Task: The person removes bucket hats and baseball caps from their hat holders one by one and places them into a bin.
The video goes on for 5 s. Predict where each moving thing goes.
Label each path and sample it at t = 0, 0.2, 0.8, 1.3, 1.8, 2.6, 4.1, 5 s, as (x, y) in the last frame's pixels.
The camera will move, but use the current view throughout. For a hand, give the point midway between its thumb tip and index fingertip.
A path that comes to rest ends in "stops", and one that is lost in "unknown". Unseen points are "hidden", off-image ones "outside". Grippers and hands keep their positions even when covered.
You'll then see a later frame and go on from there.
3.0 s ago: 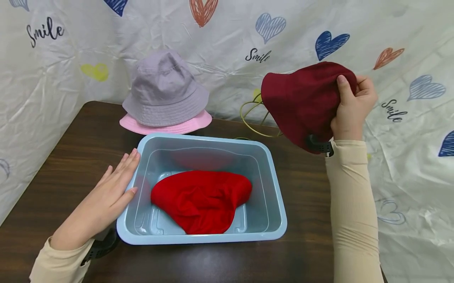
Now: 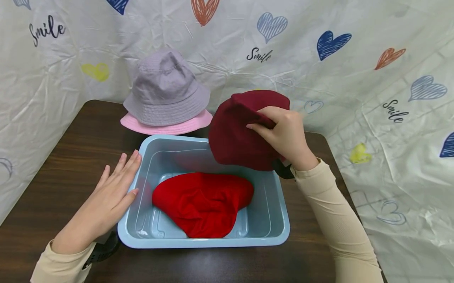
maroon bucket hat: (245, 132) (238, 130) (209, 147) (208, 150) (206, 157) (201, 179) (199, 198) (199, 197)
right hand: (257, 122) (243, 134) (215, 166) (215, 181) (213, 195) (199, 210) (197, 193) (218, 198)

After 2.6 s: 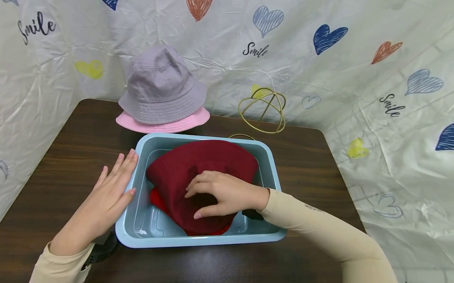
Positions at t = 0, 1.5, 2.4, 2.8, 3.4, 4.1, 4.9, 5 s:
maroon bucket hat: (199, 177) (197, 196) stops
right hand: (197, 208) (195, 191) (216, 196) (218, 200) (215, 196) (206, 179) (197, 130) (196, 124)

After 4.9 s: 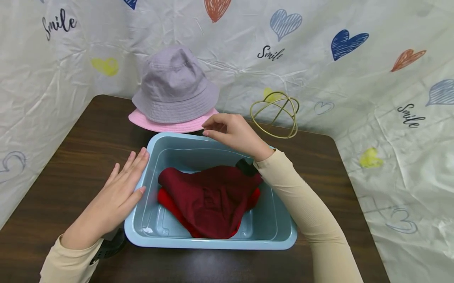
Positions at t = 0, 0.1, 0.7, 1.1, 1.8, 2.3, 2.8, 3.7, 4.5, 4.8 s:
right hand: (210, 131) (209, 126) (207, 93) (204, 75) (193, 58) (191, 58) (190, 60) (191, 64) (192, 58) (194, 55)

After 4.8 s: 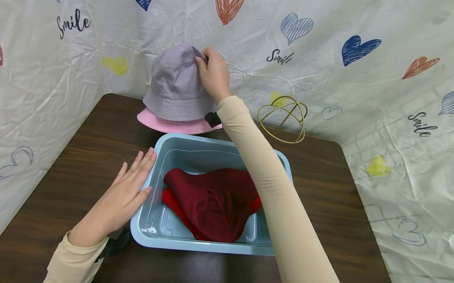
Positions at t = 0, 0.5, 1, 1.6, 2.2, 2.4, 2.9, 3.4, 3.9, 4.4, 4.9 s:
lavender bucket hat: (179, 85) (181, 82) (182, 83) (181, 89) (180, 91) (180, 92) (180, 93) (180, 89) (196, 89) (200, 97) (208, 104)
right hand: (204, 57) (211, 55) (217, 52) (208, 55) (196, 66) (193, 66) (195, 74) (196, 67) (216, 80) (223, 101) (242, 127)

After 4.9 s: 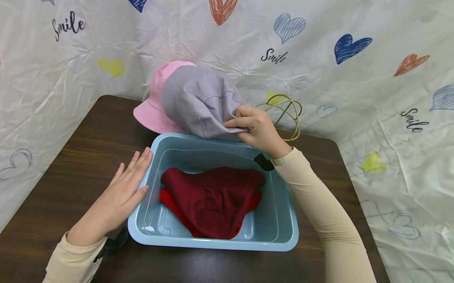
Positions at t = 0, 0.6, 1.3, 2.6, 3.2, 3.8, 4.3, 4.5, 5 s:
lavender bucket hat: (202, 103) (203, 113) (208, 129) (211, 170) (207, 175) (208, 179) (210, 183) (211, 191) (214, 199)
right hand: (236, 126) (242, 139) (242, 154) (230, 203) (215, 205) (224, 172) (206, 181) (204, 189) (203, 200)

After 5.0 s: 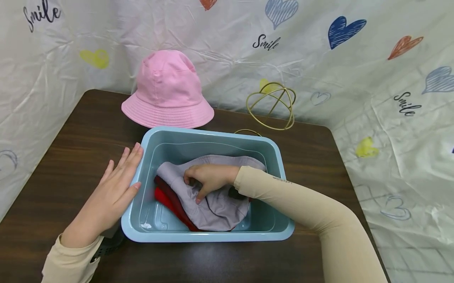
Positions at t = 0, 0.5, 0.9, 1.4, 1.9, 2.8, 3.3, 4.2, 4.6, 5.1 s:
right hand: (198, 194) (218, 183) (237, 187) (237, 190) (235, 189) (232, 187) (232, 187) (216, 138) (204, 108) (194, 80)

